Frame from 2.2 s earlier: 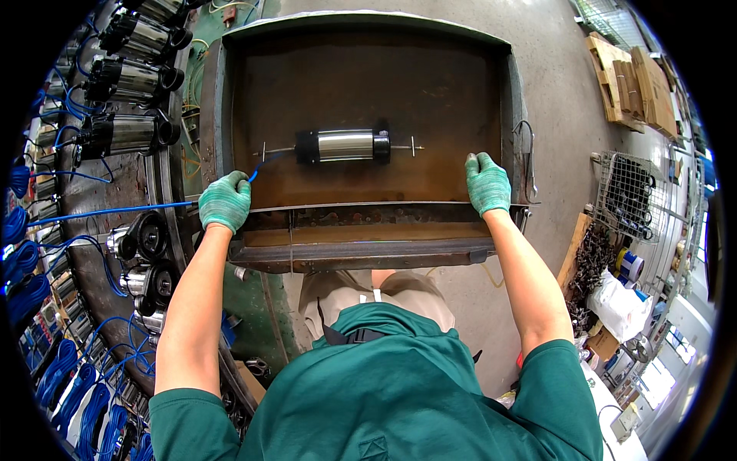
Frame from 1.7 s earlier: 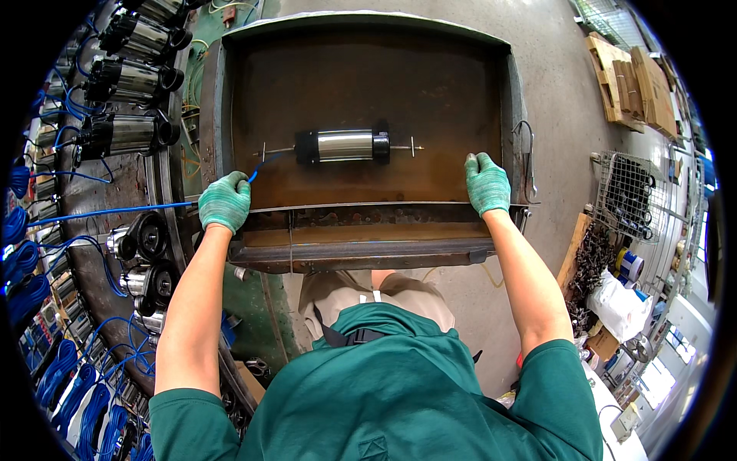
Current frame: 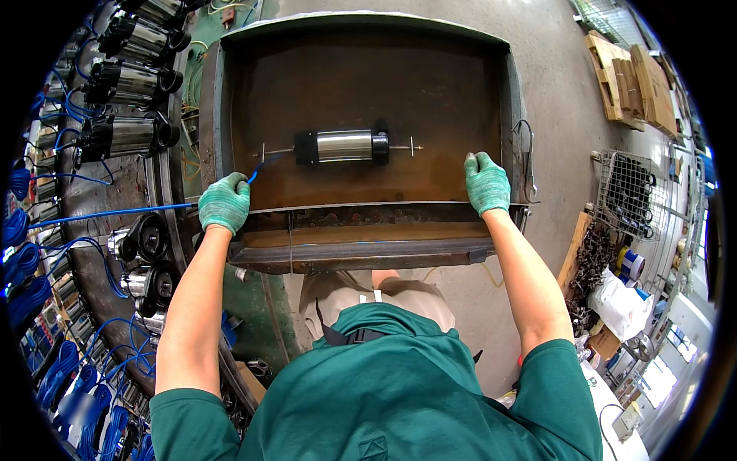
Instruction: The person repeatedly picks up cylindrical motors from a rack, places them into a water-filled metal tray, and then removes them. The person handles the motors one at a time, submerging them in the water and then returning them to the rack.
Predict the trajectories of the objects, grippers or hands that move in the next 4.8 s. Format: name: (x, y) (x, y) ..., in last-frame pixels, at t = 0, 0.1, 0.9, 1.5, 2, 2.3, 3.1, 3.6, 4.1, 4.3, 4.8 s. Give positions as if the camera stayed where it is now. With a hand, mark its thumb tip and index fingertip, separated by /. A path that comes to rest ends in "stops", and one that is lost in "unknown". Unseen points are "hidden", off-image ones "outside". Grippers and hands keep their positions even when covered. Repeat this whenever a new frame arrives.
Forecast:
steel and black pump motor with blue cable: (341, 146) (341, 146) (341, 146) (354, 143) (344, 147) (342, 151) (332, 153) (326, 159) (294, 229) (310, 237) (328, 237)
metal T-handle plug rod: (271, 152) (271, 152) (271, 152) (274, 149) (277, 146) (279, 145) (253, 151) (227, 158) (200, 242) (218, 249) (239, 240)
metal T-handle plug rod: (407, 146) (407, 146) (407, 146) (399, 146) (386, 158) (382, 165) (371, 166) (403, 184) (393, 227) (405, 235) (415, 235)

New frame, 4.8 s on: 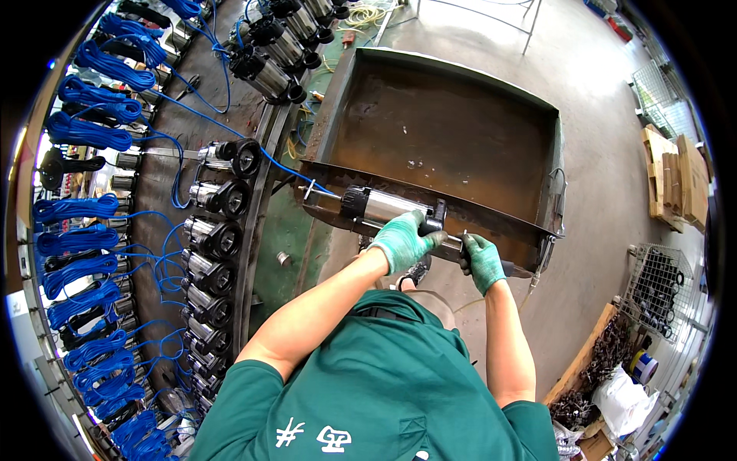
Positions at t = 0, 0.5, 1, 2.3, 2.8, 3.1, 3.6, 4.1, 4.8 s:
metal T-handle plug rod: (318, 191) (326, 193) (335, 196) (336, 197) (336, 197) (340, 198) (338, 197) (323, 186) (297, 161)
left hand: (441, 236)/(423, 228) (312, 204)/(316, 180) (327, 191)/(327, 192) (323, 194)/(327, 188) (324, 206)/(328, 188) (331, 182)/(333, 195) (325, 184)/(330, 187) (307, 179)/(308, 196) (291, 162)/(295, 156)
right hand: (465, 234)/(456, 238) (430, 210)/(436, 199) (425, 213)/(426, 204) (425, 213)/(427, 205) (428, 214)/(427, 206) stops

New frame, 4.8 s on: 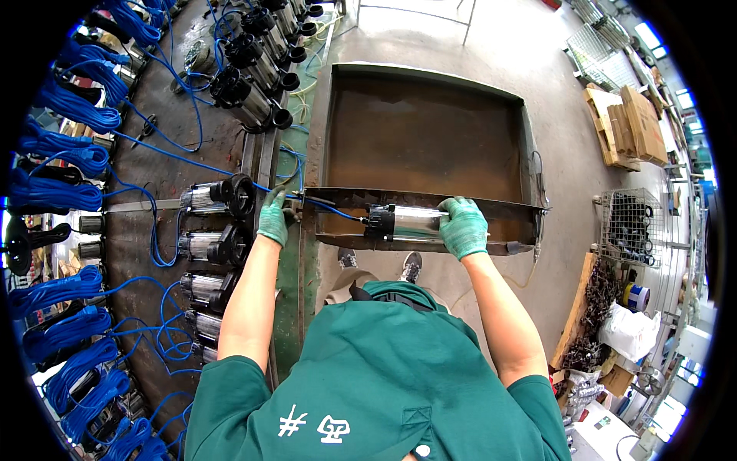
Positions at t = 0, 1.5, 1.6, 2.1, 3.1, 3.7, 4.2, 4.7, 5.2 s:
steel and black pump motor with blue cable: (412, 224) (408, 221) (411, 220) (409, 221) (412, 222) (411, 221) (413, 223) (458, 232) (532, 234)
metal T-handle plug rod: hidden (471, 232) (470, 233) (467, 233) (466, 232) (472, 232) (471, 232) (503, 236) (532, 229)
left hand: (283, 193)/(283, 186) (376, 242)/(374, 199) (379, 242)/(377, 199) (377, 242)/(374, 201) (381, 241)/(377, 201) (380, 242)/(376, 201) (355, 220)/(348, 200) (334, 217)/(332, 226) (438, 239)/(424, 233)
right hand: (445, 216)/(443, 208) (463, 236)/(466, 238) (464, 239)/(467, 237) (460, 228)/(460, 237) (461, 236)/(456, 226) (466, 229)/(456, 216) (464, 227)/(459, 221) (502, 241)/(501, 234) (527, 234)/(530, 231)

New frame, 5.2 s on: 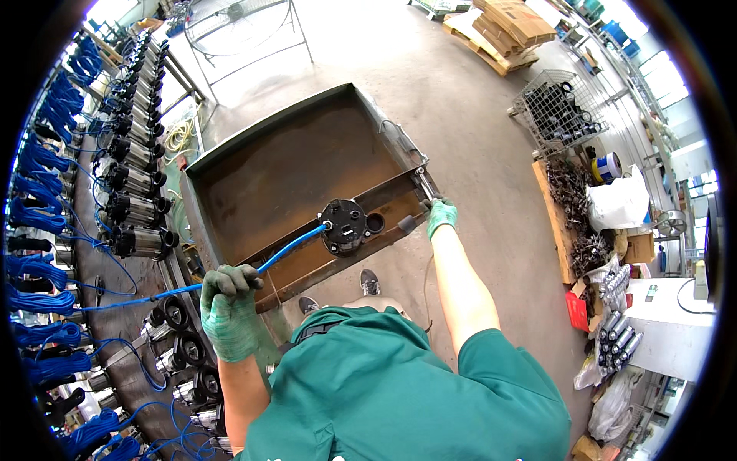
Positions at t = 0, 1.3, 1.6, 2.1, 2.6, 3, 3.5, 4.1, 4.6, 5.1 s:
steel and black pump motor with blue cable: (346, 226) (284, 271) (310, 250) (340, 235) (263, 278) (142, 290) (147, 290) stops
left hand: (227, 298)/(233, 293) (204, 310)/(207, 309) (175, 326)/(182, 321) (222, 290)/(222, 288) (176, 304)/(174, 311) (99, 332)/(93, 323) (144, 353)/(138, 341) (237, 253)/(234, 256) (235, 239)/(234, 256) (225, 217)/(223, 234)
right hand: (433, 197)/(434, 193) (315, 245)/(322, 236) (364, 218)/(367, 210) (386, 219)/(380, 211) (336, 236)/(323, 225) (180, 254)/(185, 252) (147, 279)/(162, 267) (349, 177)/(353, 176) (358, 170)/(368, 176) (345, 147)/(355, 153)

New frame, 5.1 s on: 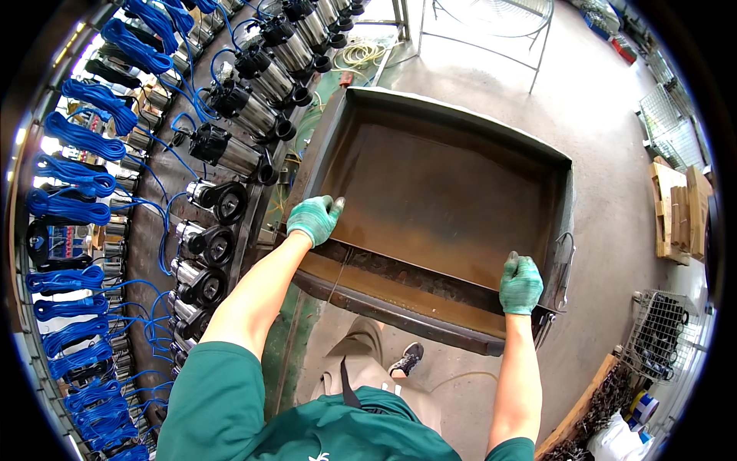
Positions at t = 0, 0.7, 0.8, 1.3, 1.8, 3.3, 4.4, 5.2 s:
steel and black pump motor with blue cable: (230, 152) (230, 152) (230, 152) (230, 152) (230, 152) (230, 152) (362, 104) (426, 112)
rectangular metal water tank: (435, 216) (444, 151) (450, 143) (459, 123) (460, 115) (470, 121) (467, 114) (467, 114)
left hand: (342, 200)/(327, 211) (371, 115)/(355, 128) (376, 104)/(361, 118) (389, 80)/(375, 87) (394, 77)/(383, 87) (241, 100)/(254, 106) (276, 63)/(304, 83) (378, 121)/(376, 118)
right hand: (513, 254)/(515, 266) (536, 158)/(538, 173) (539, 147)/(541, 164) (543, 114)/(546, 130) (543, 114)/(546, 130) (528, 124)/(530, 136) (432, 139)/(422, 124) (477, 121)/(483, 117)

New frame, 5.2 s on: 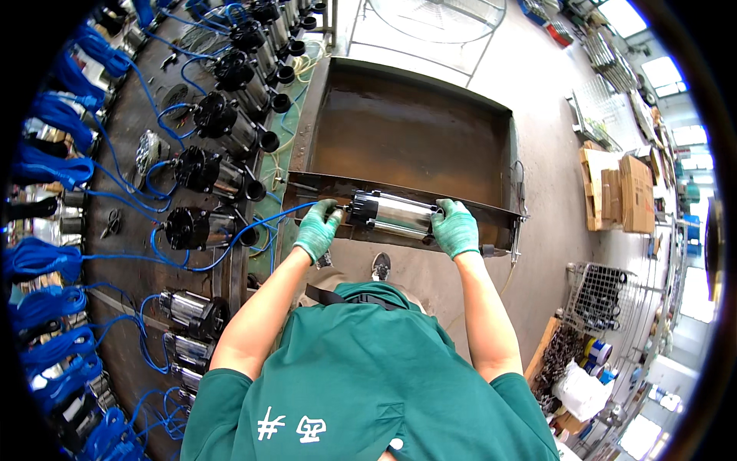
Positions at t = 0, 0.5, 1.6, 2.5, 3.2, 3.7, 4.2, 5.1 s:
steel and black pump motor with blue cable: (394, 216) (395, 217) (365, 209) (371, 208) stops
metal T-handle plug rod: (516, 236) (516, 236) (517, 236) (459, 231) (461, 233) (463, 231) (463, 233) (454, 232)
left hand: (341, 213)/(335, 203) (362, 226)/(347, 209) stops
right hand: (437, 213)/(441, 201) (436, 215)/(440, 206) (505, 244)/(507, 238) (446, 225)/(442, 223) (451, 224)/(442, 231) (454, 219)/(444, 233) (445, 233)/(439, 229) (446, 232)/(441, 224)

